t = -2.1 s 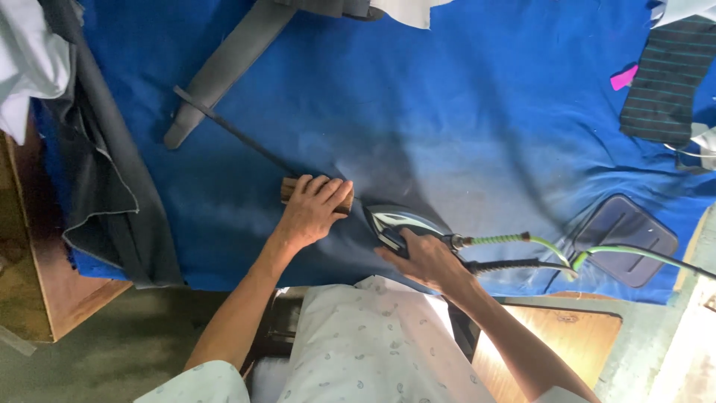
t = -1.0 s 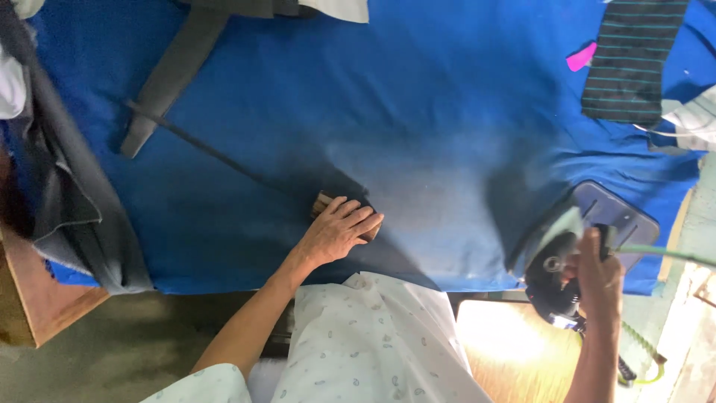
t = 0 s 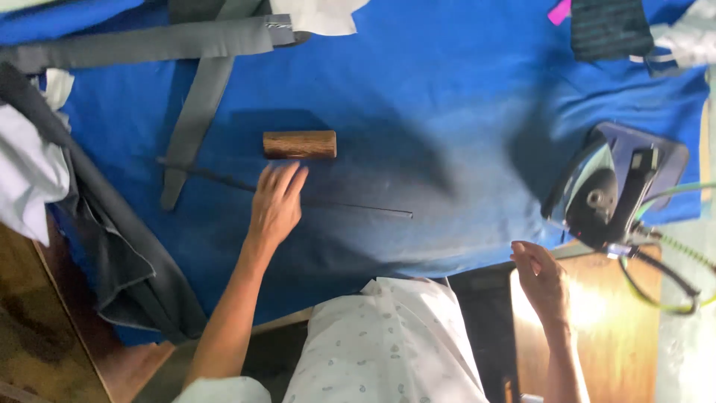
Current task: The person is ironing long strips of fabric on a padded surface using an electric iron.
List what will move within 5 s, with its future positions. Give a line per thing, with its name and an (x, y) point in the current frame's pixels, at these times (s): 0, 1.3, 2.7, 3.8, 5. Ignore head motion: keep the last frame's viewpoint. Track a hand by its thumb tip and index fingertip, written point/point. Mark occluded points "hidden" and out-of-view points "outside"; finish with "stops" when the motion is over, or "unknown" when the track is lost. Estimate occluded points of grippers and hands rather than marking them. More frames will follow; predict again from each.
electric steam iron: (599, 196) (599, 196) (599, 196) (512, 211) (408, 178)
thin dark fabric strip: (285, 197) hidden (619, 327) (619, 327) hidden
wide gray fabric strip: (213, 78) (200, 86) (309, 236) (309, 232) (297, 236)
left hand: (301, 185)/(307, 170) (229, 216)/(233, 220) (324, 224)/(329, 217) (432, 201)/(427, 212) (410, 233)/(419, 217)
right hand: (517, 245)/(516, 241) (447, 275)/(446, 264) (476, 210)/(475, 220) (509, 196)/(522, 197) (370, 197)/(390, 183)

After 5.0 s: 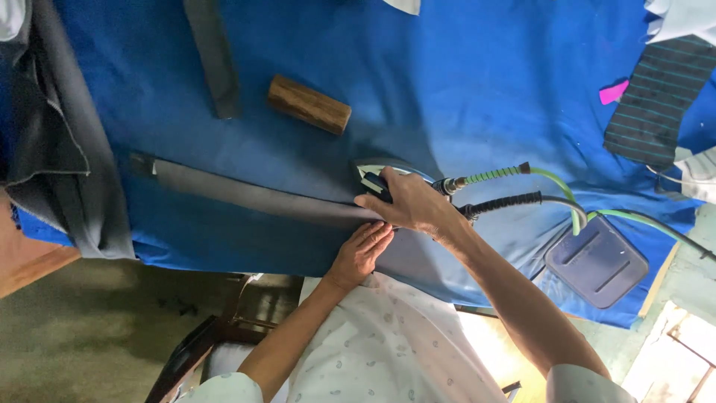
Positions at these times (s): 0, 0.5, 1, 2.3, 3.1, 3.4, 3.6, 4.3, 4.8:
electric steam iron: (403, 190) (396, 193) (389, 197) (364, 224) (349, 227) (342, 211) (330, 215) (311, 216) (292, 201)
wide gray fabric strip: (268, 201) (264, 201) (268, 203) (286, 205) (277, 202) (280, 202) (277, 202) (261, 195) (249, 191)
left hand: (383, 245)/(397, 233) (368, 233)/(365, 209) (359, 243)/(368, 227) (158, 160)/(153, 170) (157, 152)/(152, 161) (155, 151)/(151, 159) (157, 148)/(152, 156) (156, 145)/(152, 153) (155, 143)/(152, 152)
right hand: (362, 198)/(386, 190) (356, 204)/(381, 195) (341, 213)/(367, 199) (318, 249)/(341, 237) (297, 257)/(325, 247) (284, 214)/(317, 215) (270, 234)/(302, 231) (243, 234)/(277, 229) (222, 213)/(258, 212)

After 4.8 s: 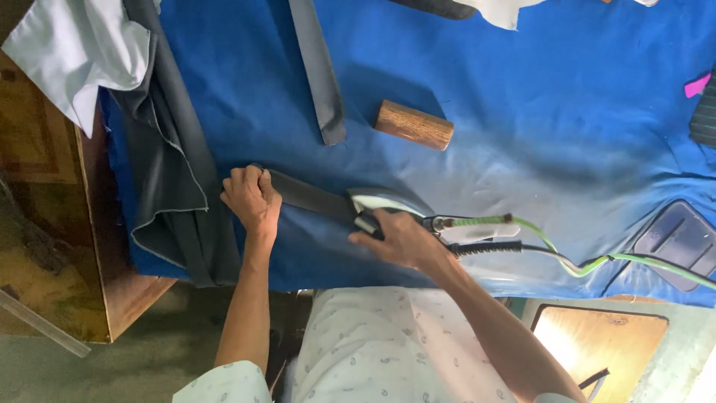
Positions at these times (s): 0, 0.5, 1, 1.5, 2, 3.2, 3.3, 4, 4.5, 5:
electric steam iron: (392, 217) (388, 221) (383, 221) (374, 205) (358, 211) (458, 239) (457, 236) (441, 240) (434, 223) (431, 241)
wide gray fabric strip: (352, 212) (334, 205) (334, 205) (340, 206) (311, 194) (375, 214) stops
left hand: (264, 175)/(263, 183) (264, 175)/(262, 181) (266, 175)/(264, 181) (263, 172)/(264, 182) (270, 168)/(263, 179) (269, 159)/(262, 172) stops
right hand: (355, 238)/(381, 233) (344, 250)/(368, 242) (343, 247)/(369, 242) (334, 205)/(363, 212) (316, 226)/(339, 223) (424, 258)/(447, 258) (422, 255)/(447, 255) (406, 264)/(428, 260) (397, 240)/(420, 238) (396, 277)/(415, 264)

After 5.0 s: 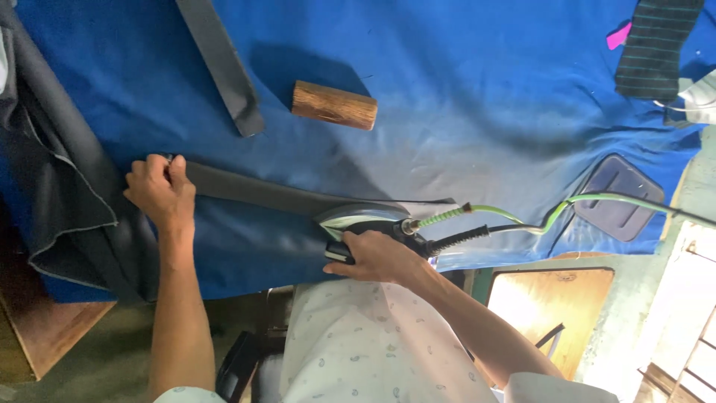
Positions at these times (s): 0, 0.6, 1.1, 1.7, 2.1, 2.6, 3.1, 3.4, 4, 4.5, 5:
electric steam iron: (365, 227) (459, 232) (570, 174) (570, 174) (570, 174) (535, 188) (477, 190) (465, 184) (444, 182) (438, 184) (428, 193)
wide gray fabric strip: (308, 203) (324, 208) (319, 209) (318, 194) (313, 192) (310, 192) (303, 191) (302, 189) (296, 189) stops
left hand: (179, 157)/(171, 173) (247, 184)/(237, 175) (263, 192)/(233, 174) (287, 180)/(267, 163) (423, 214)/(426, 199) (419, 210)/(419, 205) (426, 212)/(424, 211) (418, 216)/(420, 209) (397, 212)/(396, 223) (404, 206)/(411, 223) (393, 208)/(385, 212)
right hand: (328, 270)/(351, 253) (454, 243)/(438, 245) (563, 150)/(602, 146) (452, 195)/(497, 173) (591, 153)/(635, 157) (538, 162)/(545, 186) (465, 191)/(488, 195) (449, 194)/(471, 188) (423, 206)/(446, 189) (422, 200)/(448, 187) (413, 212)/(438, 199)

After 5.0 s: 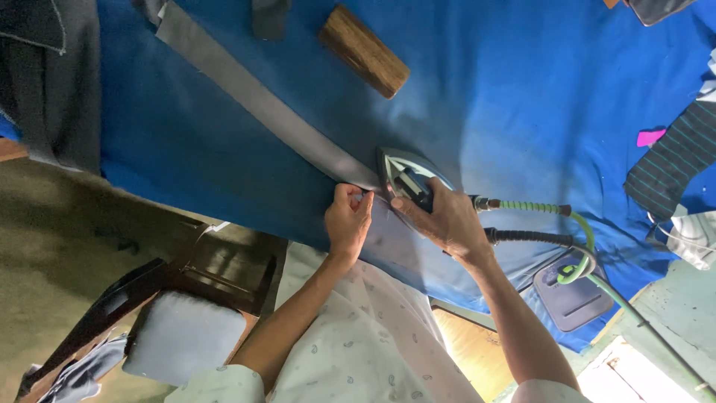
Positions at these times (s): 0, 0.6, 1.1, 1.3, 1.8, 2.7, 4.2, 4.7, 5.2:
electric steam iron: (416, 190) (409, 190) (401, 191) (429, 190) (418, 186) (383, 185) (356, 180) (330, 155) (332, 151)
wide gray fabric strip: (282, 121) (284, 119) (281, 119) (283, 116) (279, 118) (284, 120) (287, 117) (290, 127) (295, 128)
left hand: (372, 195)/(362, 195) (357, 183)/(356, 187) (367, 179)/(361, 196) (379, 187)/(372, 202) (368, 190)/(363, 187) (340, 169)/(339, 175) (314, 145)/(316, 160) (306, 150)/(298, 147) (304, 143)/(306, 153)
right hand: (393, 199)/(422, 202) (390, 187)/(417, 206) (386, 188)/(414, 206) (429, 170)/(446, 197) (390, 190)/(420, 203) (366, 198)/(398, 202) (351, 180)/(380, 193) (322, 195)/(357, 194) (352, 164)/(368, 187)

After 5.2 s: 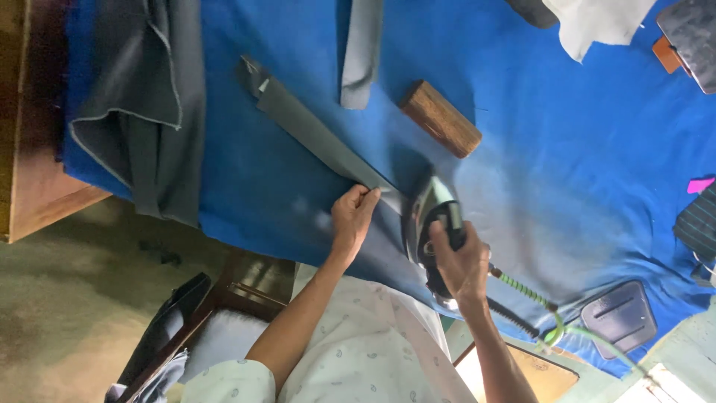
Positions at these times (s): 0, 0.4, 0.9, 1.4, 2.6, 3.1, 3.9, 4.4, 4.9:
electric steam iron: (434, 229) (415, 219) (440, 212) (502, 245) (613, 317) (590, 340) (607, 369) stops
wooden block: (441, 119) (441, 119) (441, 119) (450, 126) (442, 233) (434, 233) stops
blue table cover cloth: (494, 154) (494, 154) (494, 154) (494, 154) (494, 154) (494, 154) (479, 153) stops
left hand: (376, 193)/(376, 202) (369, 197)/(365, 195) (379, 162)/(376, 167) (449, 147)/(491, 133) (455, 247)/(482, 245) (431, 266)/(439, 246) (353, 218)/(342, 221) (337, 253)/(337, 252) (313, 264)/(321, 250)
right hand: (434, 225)/(446, 245) (402, 233)/(425, 237) (383, 233)/(409, 236) (386, 236)/(401, 243) (534, 287)/(522, 308) (642, 328)/(612, 327) (390, 323)/(393, 314) (365, 318)/(375, 301) (401, 303)/(407, 295)

